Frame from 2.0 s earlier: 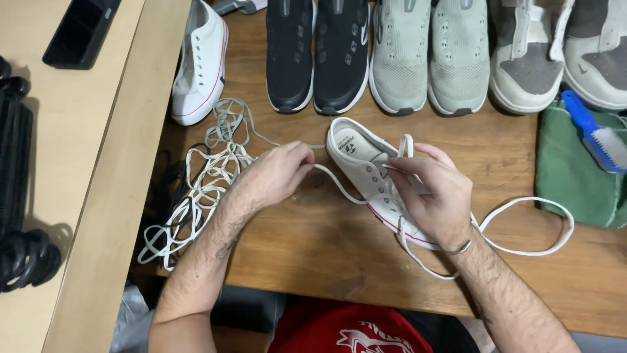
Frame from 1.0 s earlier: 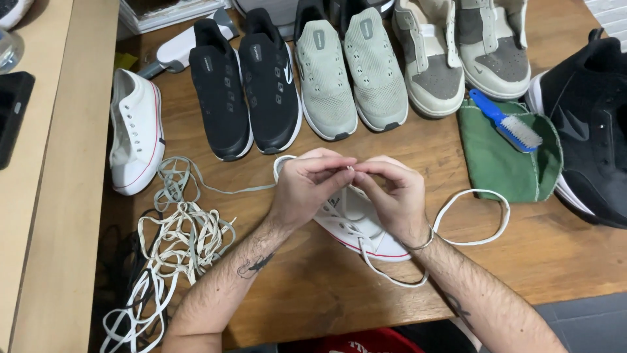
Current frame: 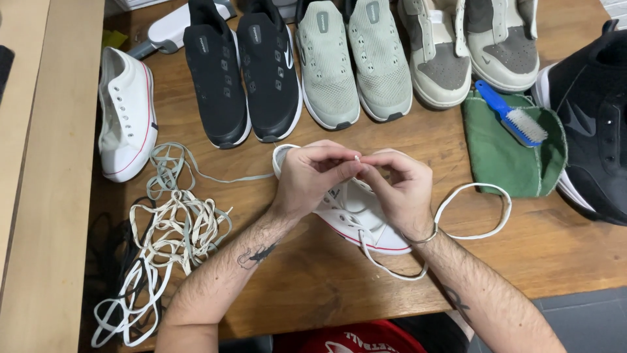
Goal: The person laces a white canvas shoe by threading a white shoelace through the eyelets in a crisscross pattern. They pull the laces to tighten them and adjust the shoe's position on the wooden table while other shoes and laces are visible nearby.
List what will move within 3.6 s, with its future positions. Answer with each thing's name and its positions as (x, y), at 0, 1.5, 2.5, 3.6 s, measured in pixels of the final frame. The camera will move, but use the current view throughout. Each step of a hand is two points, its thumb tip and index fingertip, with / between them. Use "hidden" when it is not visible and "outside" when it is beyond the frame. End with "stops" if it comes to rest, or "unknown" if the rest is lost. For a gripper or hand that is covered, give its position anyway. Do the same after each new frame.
white shoelace: (370, 253) (368, 253) (380, 224) (322, 201)
left hand: (361, 166)/(358, 154) (360, 165)/(359, 158) (298, 123)/(292, 126) (300, 128)/(300, 132)
right hand: (357, 167)/(358, 161) (359, 166)/(359, 165) (454, 271)/(458, 257) (426, 220)/(443, 208)

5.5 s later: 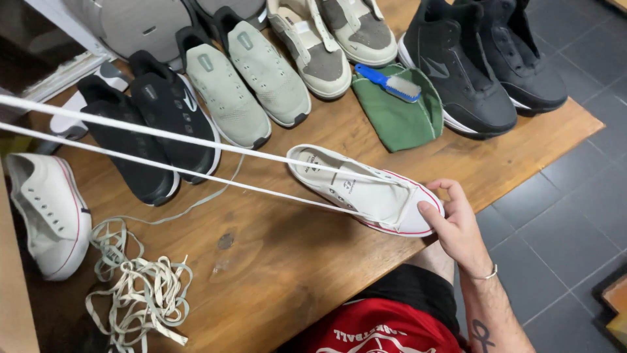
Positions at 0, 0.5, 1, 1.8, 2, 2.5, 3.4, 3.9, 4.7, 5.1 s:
white canvas shoe: (364, 192) (363, 189) (361, 187) (317, 189) (315, 186) (312, 183) (311, 191) (312, 194) (309, 196) (317, 192)
white shoelace: hidden hidden (240, 165) (253, 162) (254, 160) (254, 160) (253, 168) (253, 168) (248, 166) (253, 162)
right hand: (426, 205)/(431, 188) (422, 204)/(423, 182) (414, 207)/(414, 189) (362, 237)/(358, 219) (352, 222)/(350, 219) (337, 223)/(337, 220) (342, 225)/(340, 223) (342, 219)/(338, 221) (336, 223)/(340, 220) (335, 228)/(343, 220)

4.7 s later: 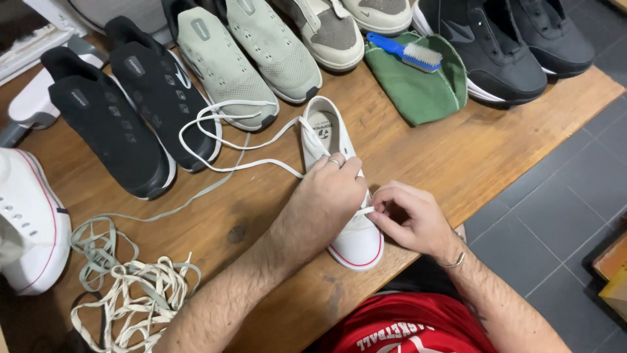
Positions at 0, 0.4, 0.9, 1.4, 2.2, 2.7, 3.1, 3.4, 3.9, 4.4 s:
white shoelace: (263, 152) (266, 148) (264, 148) (260, 147) (258, 151) (253, 154) (251, 154) (251, 156) (282, 180) (262, 167)
left hand: (350, 184)/(351, 196) (355, 203)/(347, 206) (352, 202)/(351, 208) (343, 196)/(347, 203) (336, 190)/(344, 183) (337, 198)/(331, 205) (332, 196)/(333, 199) (330, 188)/(336, 192) (287, 152)/(294, 145) (247, 122)/(246, 112)
right hand: (368, 212)/(372, 208) (366, 217)/(375, 207) (368, 213)/(376, 207) (369, 210)/(378, 207) (369, 211)/(378, 204) (373, 205)/(379, 201) (374, 204)/(379, 200) (374, 204)/(379, 199) (350, 259)/(372, 187) (363, 250)/(384, 186)

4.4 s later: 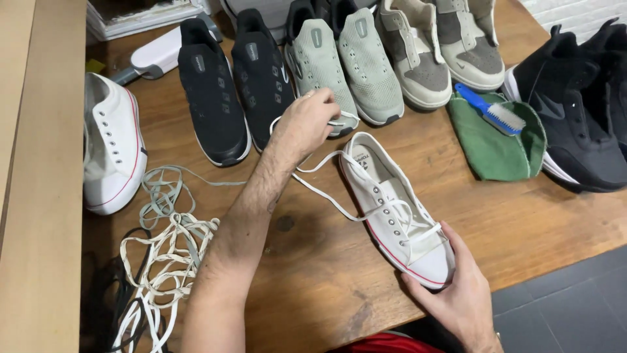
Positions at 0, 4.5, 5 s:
white shoelace: (328, 172) (279, 42) (277, 31)
left hand: (331, 128)/(333, 119) outside outside

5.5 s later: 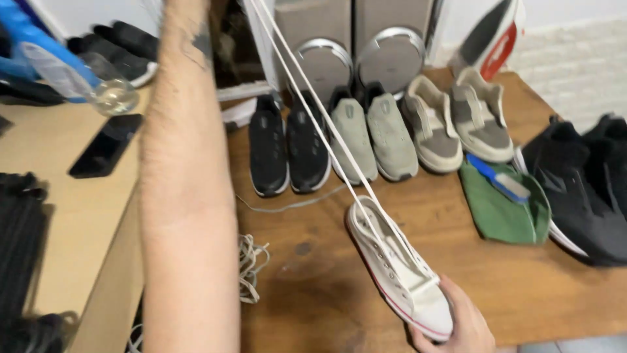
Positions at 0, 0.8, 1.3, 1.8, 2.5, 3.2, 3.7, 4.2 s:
white shoelace: (333, 147) (314, 164) (338, 211) (335, 179) stops
left hand: (290, 20)/(272, 8) (393, 114)/(386, 95) (347, 135)/(340, 111) (385, 274)/(388, 252) (384, 238)/(378, 244) (381, 241)/(370, 245) (377, 236)/(367, 241) (375, 237)/(367, 240)
right hand: (413, 327)/(442, 280) (409, 325)/(441, 283) (405, 330)/(438, 288) (403, 331)/(437, 289) (405, 330)/(437, 288) (400, 300)/(422, 269) (405, 298)/(417, 274) (404, 301)/(424, 271)

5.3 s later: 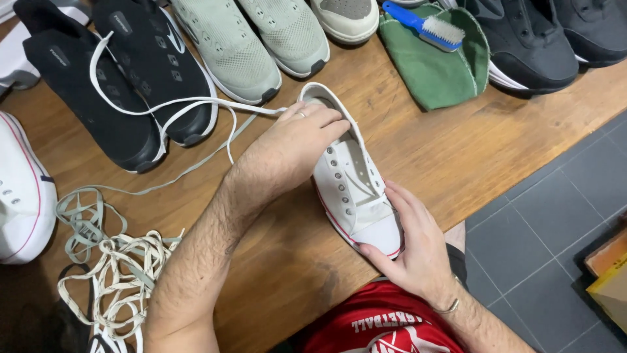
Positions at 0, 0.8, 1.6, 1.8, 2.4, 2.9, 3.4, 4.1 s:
white canvas shoe: (353, 175) (346, 177) (344, 174) (344, 173) (343, 175) (342, 187) (347, 183) (346, 176)
white shoelace: (225, 106) (231, 107) (239, 108) (238, 107) (232, 109) (217, 120) (254, 131) (376, 176)
left hand: (320, 145)/(345, 134) (332, 182)/(322, 185) (341, 204)/(331, 210) (346, 206)/(331, 207) (344, 181)/(344, 198) (364, 178)/(375, 176) (383, 200)/(364, 194) (357, 223)/(362, 207)
right hand: (360, 246)/(385, 189) (364, 240)/(385, 190) (365, 239)/(386, 190) (365, 239)/(385, 190) (363, 241)/(382, 188) (354, 202)/(354, 191) (397, 159)/(396, 154) (498, 157)/(491, 156)

